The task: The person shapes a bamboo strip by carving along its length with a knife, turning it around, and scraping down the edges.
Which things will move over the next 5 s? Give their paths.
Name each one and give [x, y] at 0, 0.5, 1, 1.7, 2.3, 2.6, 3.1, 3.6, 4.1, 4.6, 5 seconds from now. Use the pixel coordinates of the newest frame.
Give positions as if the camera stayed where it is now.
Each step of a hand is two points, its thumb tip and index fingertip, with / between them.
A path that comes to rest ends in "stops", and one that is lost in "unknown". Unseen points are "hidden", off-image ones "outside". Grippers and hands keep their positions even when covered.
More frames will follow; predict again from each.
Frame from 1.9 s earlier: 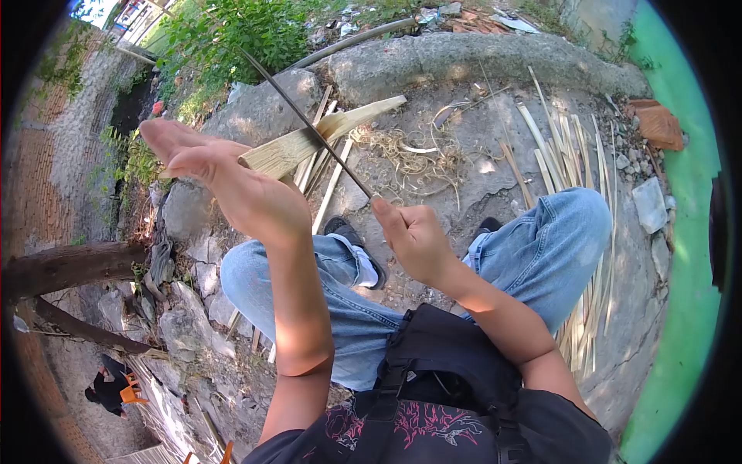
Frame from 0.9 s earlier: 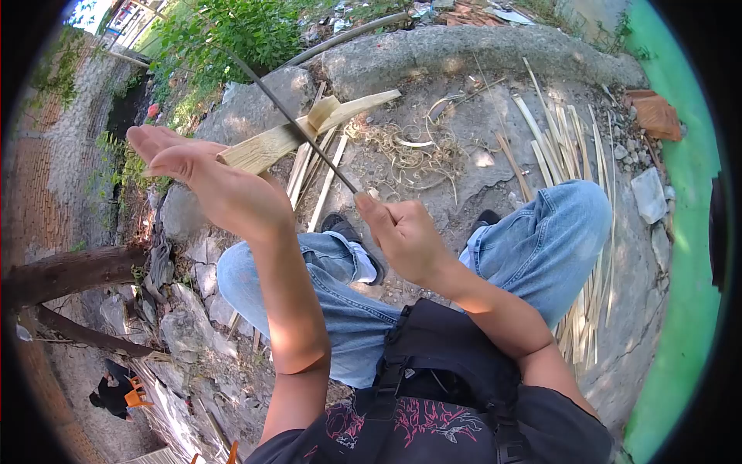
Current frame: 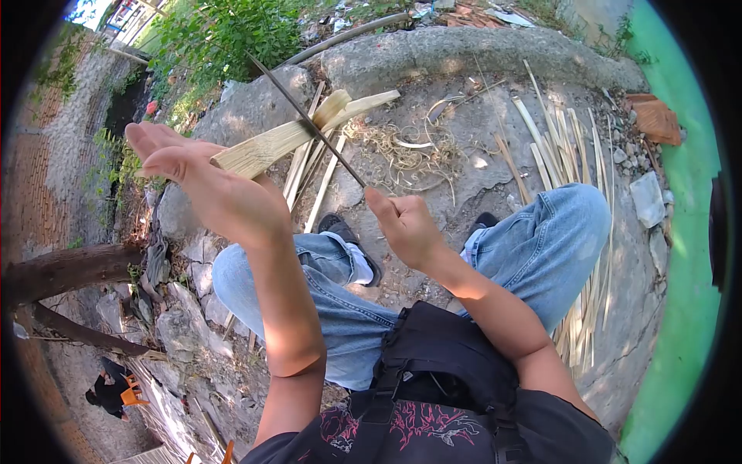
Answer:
flat tapered bamboo strip: [297, 132] [296, 134] [296, 135] [309, 142] [303, 142] [308, 140] [301, 161] [310, 165] [304, 163] stops
long-bladed knife: [317, 131] [287, 136] [330, 126] [305, 141] [312, 143] [313, 137] [282, 162] [329, 146] stops
left hand: [148, 166]/[143, 125] [158, 161]/[151, 117] [159, 158]/[156, 111] [161, 164]/[232, 196] [163, 159]/[215, 196] [164, 162]/[217, 195] [122, 215]/[186, 241] [129, 209]/[193, 242] [128, 213]/[185, 242] [124, 212]/[175, 238] [127, 204]/[178, 234]
right hand: [371, 197]/[394, 234] [362, 213]/[391, 251] [381, 184]/[404, 221] [371, 206]/[396, 243] [368, 203]/[392, 244] [365, 196]/[395, 238] [361, 222]/[394, 260] [382, 201]/[410, 240] [377, 200]/[407, 238] [373, 199]/[396, 241] [378, 194]/[407, 232]

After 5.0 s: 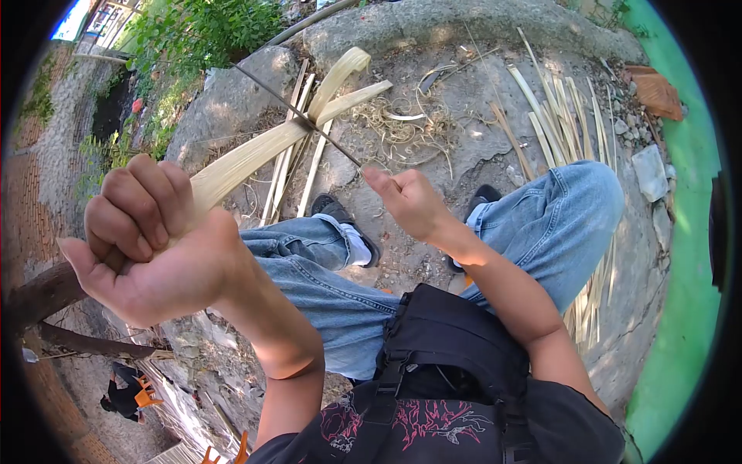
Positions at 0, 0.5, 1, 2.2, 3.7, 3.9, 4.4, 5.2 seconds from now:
flat tapered bamboo strip: [264, 145] [266, 145] [263, 143] [269, 144] [242, 145] [244, 146] [239, 160] [235, 150]
long-bladed knife: [308, 123] [311, 123] [312, 118] [267, 145] [275, 160] [268, 175] [293, 150] [323, 128]
left hand: [73, 234]/[132, 255] [78, 239]/[136, 258] [79, 241]/[134, 261] [79, 233]/[135, 258] [68, 238]/[127, 258] [70, 242]/[130, 254] [76, 257]/[135, 261] [74, 232]/[127, 252]
right hand: [367, 175]/[403, 214] [369, 179]/[404, 216] [365, 179]/[401, 215] [345, 203]/[387, 237] [360, 236]/[398, 260] [357, 250]/[396, 273] [365, 218]/[393, 253] [378, 182]/[401, 220]

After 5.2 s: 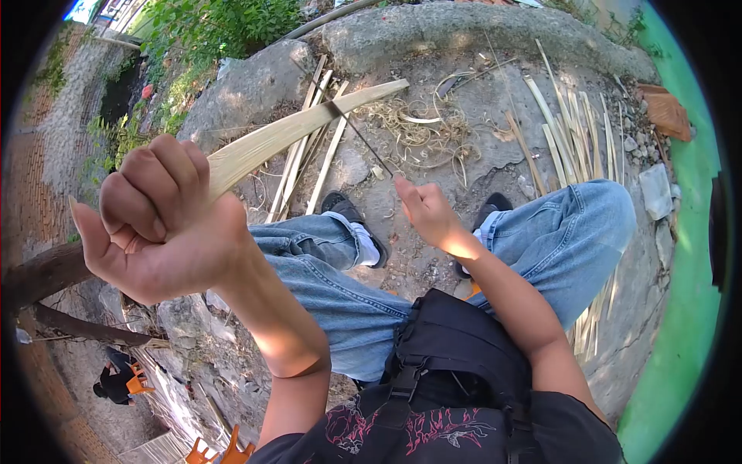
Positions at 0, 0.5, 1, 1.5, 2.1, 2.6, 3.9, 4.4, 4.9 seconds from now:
flat tapered bamboo strip: [278, 135] [299, 137] [306, 145] [331, 154] [340, 150] [314, 134] [291, 148] [282, 154] [271, 154]
long-bladed knife: [349, 124] [257, 154] [367, 124] [306, 136] [336, 128] [398, 118] [374, 129] [361, 139] [310, 162]
left hand: [85, 211]/[145, 237] [91, 264]/[182, 269] [113, 277]/[196, 279] [154, 279]/[203, 275] [161, 295]/[203, 291] [127, 260]/[186, 266] [106, 234]/[175, 269] [111, 220]/[159, 257] [113, 225]/[151, 248]
right hand: [401, 182]/[420, 222] [366, 236]/[407, 290] [411, 178]/[434, 224] [403, 194]/[441, 242] [419, 198]/[450, 246] [438, 155]/[460, 199] [414, 182]/[434, 227] [405, 198]/[430, 239] [382, 218]/[412, 259]

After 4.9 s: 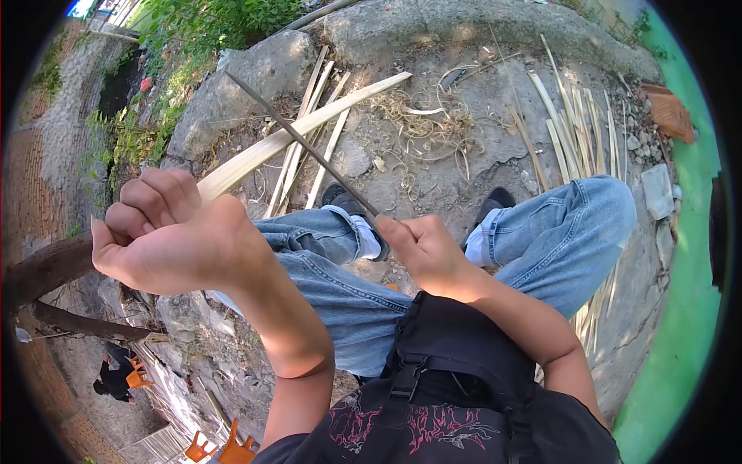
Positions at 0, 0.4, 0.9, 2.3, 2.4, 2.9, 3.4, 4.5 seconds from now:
flat tapered bamboo strip: [274, 143] [266, 135] [274, 134] [288, 133] [292, 131] [320, 131] [278, 130] [202, 188]
long-bladed knife: [313, 152] [318, 133] [286, 131] [283, 124] [352, 100] [408, 93] [389, 113] [421, 144]
left hand: [106, 220]/[145, 244] [90, 209]/[142, 240] [97, 216]/[154, 248] [103, 229]/[167, 256] [116, 237]/[173, 261] [164, 272]/[190, 269] [92, 184]/[146, 238] [46, 310]/[88, 297]
right hand: [387, 211]/[417, 254] [385, 194]/[411, 238] [366, 194]/[404, 239] [377, 176]/[423, 222] [409, 143]/[439, 183] [436, 111]/[464, 151] [418, 151]/[434, 192] [434, 171]/[447, 188]

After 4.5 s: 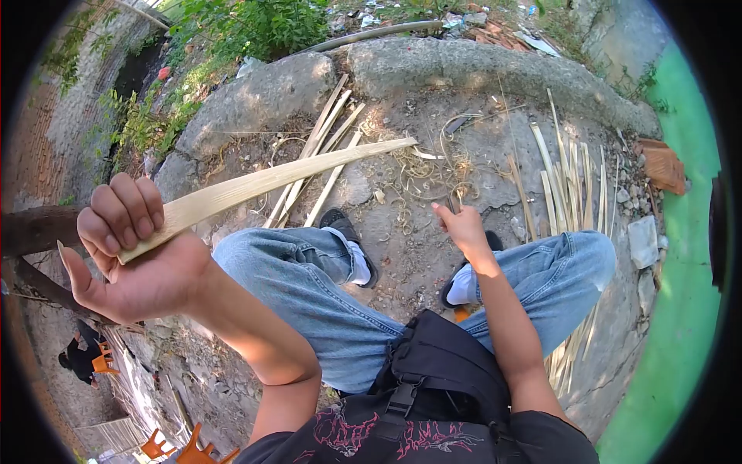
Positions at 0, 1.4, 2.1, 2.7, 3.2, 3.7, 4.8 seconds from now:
flat tapered bamboo strip: [255, 183] [243, 176] [299, 180] [325, 178] [321, 179] hidden [277, 173]
long-bladed knife: [425, 182] [384, 171] [382, 183] [357, 178] [394, 176] [355, 164] [375, 168]
left hand: [63, 257]/[114, 257] [142, 165]/[182, 189] [155, 160]/[195, 201] [163, 166]/[208, 206] [165, 169]/[205, 206] unknown
right hand: [434, 207]/[444, 225] [405, 227]/[423, 238] [404, 241]/[429, 252] [409, 227]/[421, 262] [415, 213]/[427, 247] [407, 217]/[421, 253] [412, 219]/[424, 251]

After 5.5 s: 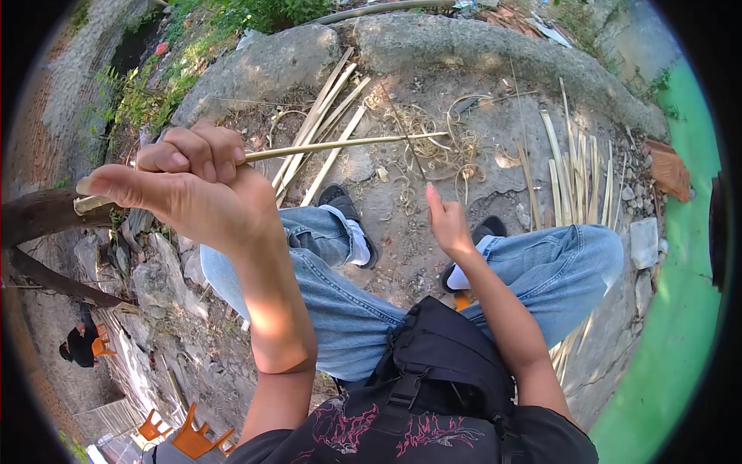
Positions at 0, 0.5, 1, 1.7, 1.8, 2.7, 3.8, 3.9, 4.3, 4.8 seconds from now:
flat tapered bamboo strip: [267, 154] [283, 153] [294, 160] [253, 189] [246, 193] [239, 196] [310, 164] [310, 164] [298, 166] [302, 165]
long-bladed knife: [413, 151] [372, 132] [427, 154] [408, 158] [369, 157] [361, 158] [404, 152] [373, 157] [377, 150] [403, 156]
left hand: [95, 212]/[188, 177] [113, 151]/[184, 178] [136, 178]/[208, 197] [153, 205]/[194, 216] [155, 209]/[194, 221] [158, 215]/[193, 225] [150, 172]/[188, 203] [149, 172]/[189, 203] [151, 169]/[179, 196] [152, 169]/[183, 200]
right hand: [427, 191]/[435, 228] [421, 197]/[428, 237] [442, 189]/[451, 230] [440, 197]/[453, 237] [426, 210]/[441, 249] [413, 208]/[427, 245] [423, 193]/[436, 232] [418, 201]/[429, 239] stops

